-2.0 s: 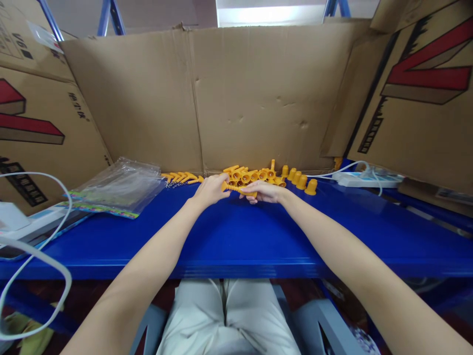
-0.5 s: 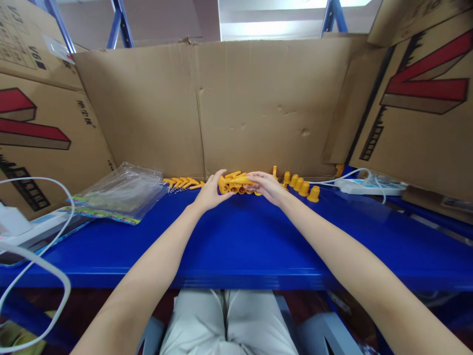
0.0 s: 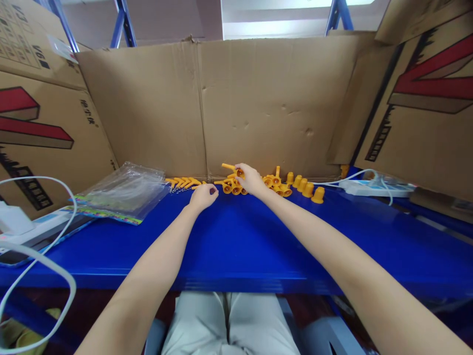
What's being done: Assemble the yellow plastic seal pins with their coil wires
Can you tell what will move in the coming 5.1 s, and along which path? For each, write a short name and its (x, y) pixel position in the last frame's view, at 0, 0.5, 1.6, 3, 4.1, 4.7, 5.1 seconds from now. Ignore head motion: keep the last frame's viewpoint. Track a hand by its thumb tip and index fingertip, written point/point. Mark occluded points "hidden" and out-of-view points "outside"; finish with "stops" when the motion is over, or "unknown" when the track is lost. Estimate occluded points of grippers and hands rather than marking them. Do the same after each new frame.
yellow T-shaped pin with coil wire: (198, 183) (198, 183) (198, 183) (198, 183) (206, 185) (205, 167) (213, 177)
yellow bell-shaped plastic sleeve: (319, 195) (319, 195) (318, 195) (308, 188) hidden (299, 182) (282, 173)
left hand: (217, 192)/(218, 194) (217, 192)/(219, 195) (221, 198)/(223, 201) (215, 193)/(216, 194) (205, 188)/(204, 176) (205, 166)/(194, 159) (210, 174)/(205, 167)
right hand: (237, 177)/(232, 170) (230, 183)/(224, 181) (319, 192)/(326, 190) (291, 196)/(296, 192) unknown

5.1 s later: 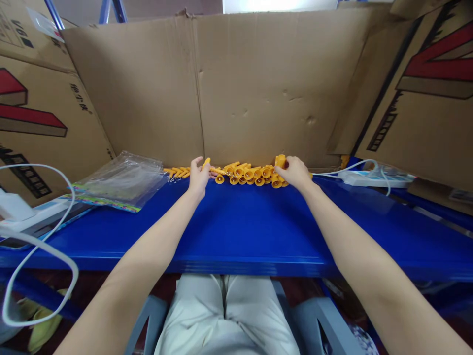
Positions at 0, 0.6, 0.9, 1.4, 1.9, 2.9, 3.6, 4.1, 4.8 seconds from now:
yellow T-shaped pin with coil wire: (211, 167) (222, 175) (217, 174) (219, 175) (227, 181) (225, 188) stops
yellow bell-shaped plastic sleeve: (280, 163) (244, 183) (248, 180) (249, 179) (249, 183) (245, 186) stops
left hand: (208, 164)/(202, 157) (217, 169)/(220, 163) (211, 170)/(216, 165) (210, 170)/(217, 166) (227, 185)/(230, 177) (224, 193)/(223, 191) (223, 192)/(223, 190) (224, 193)/(222, 191) (228, 192)/(222, 188)
right hand: (276, 168)/(280, 167) (244, 188)/(240, 181) (246, 185)/(243, 180) (248, 184)/(244, 179) (247, 188)/(241, 181) (247, 194)/(241, 180) (246, 174)/(249, 194) (247, 172)/(247, 187) (243, 185)/(244, 185)

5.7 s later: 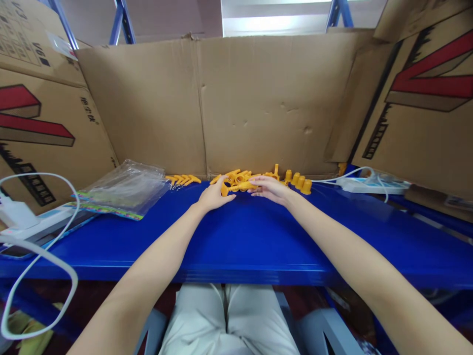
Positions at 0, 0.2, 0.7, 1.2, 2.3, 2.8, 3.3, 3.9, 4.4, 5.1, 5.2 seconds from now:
yellow T-shaped pin with coil wire: (228, 189) (234, 169) (223, 164) (223, 175) (226, 172) (223, 176) stops
yellow bell-shaped plastic sleeve: (246, 185) (250, 170) (233, 169) (232, 176) (226, 181) hidden hidden hidden hidden hidden hidden
yellow T-shaped pin with coil wire: (192, 179) (192, 179) (192, 179) (192, 179) (192, 179) (192, 179) (192, 179) (194, 180) (197, 182) (202, 190) (202, 190)
yellow bell-shaped plastic sleeve: (307, 186) (307, 186) (307, 186) (307, 186) (307, 186) (307, 186) (307, 189) (307, 191) (300, 195) (298, 193) (297, 192)
left hand: (234, 196)/(227, 180) (226, 188)/(220, 173) (212, 189)/(212, 188) (215, 192)/(214, 179) (220, 189)/(226, 186) (210, 185)/(209, 179) (211, 191)/(220, 184) (188, 189)/(189, 183) (194, 179)/(195, 177) (201, 179)/(199, 179) (202, 183)/(199, 180)
right hand: (249, 182)/(250, 180) (251, 167)/(255, 166) (229, 172)/(226, 167) (228, 180)/(225, 175) (228, 185)/(223, 179) (284, 171)/(287, 161) unknown

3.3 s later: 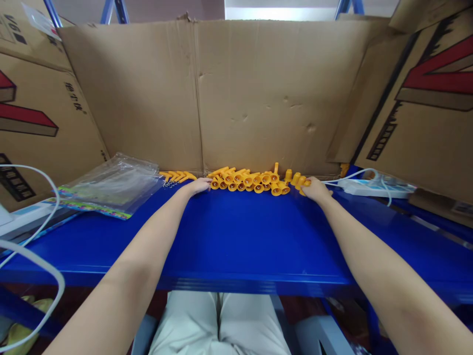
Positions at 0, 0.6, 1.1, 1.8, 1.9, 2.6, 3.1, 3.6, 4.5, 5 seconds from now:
yellow T-shaped pin with coil wire: (187, 177) (189, 177) (192, 179) (196, 188) (196, 188) (201, 186) (212, 184) (216, 191) (222, 194) (221, 195)
yellow bell-shaped plastic sleeve: (307, 190) (308, 192) (300, 196) (298, 194) (297, 193) (295, 190) (262, 178) (251, 192) (245, 194) (243, 194)
left hand: (207, 189)/(216, 182) (183, 186)/(184, 180) (189, 175)/(190, 174) (196, 177)/(194, 176) (197, 180)/(194, 177) (203, 190)/(200, 192) (215, 188)/(212, 184) (216, 195)/(216, 192) (223, 197)/(223, 194) (221, 199)/(221, 196)

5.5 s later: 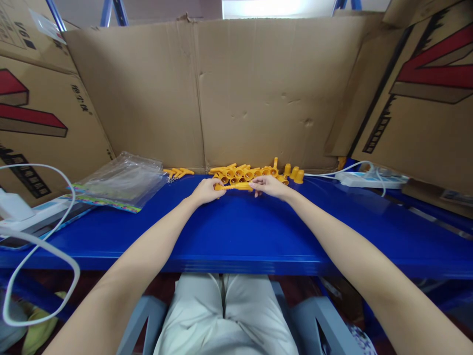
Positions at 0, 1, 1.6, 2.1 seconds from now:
right hand: (246, 186)/(248, 188) (249, 176)/(250, 194) (245, 185)/(252, 191) (244, 181)/(257, 193)

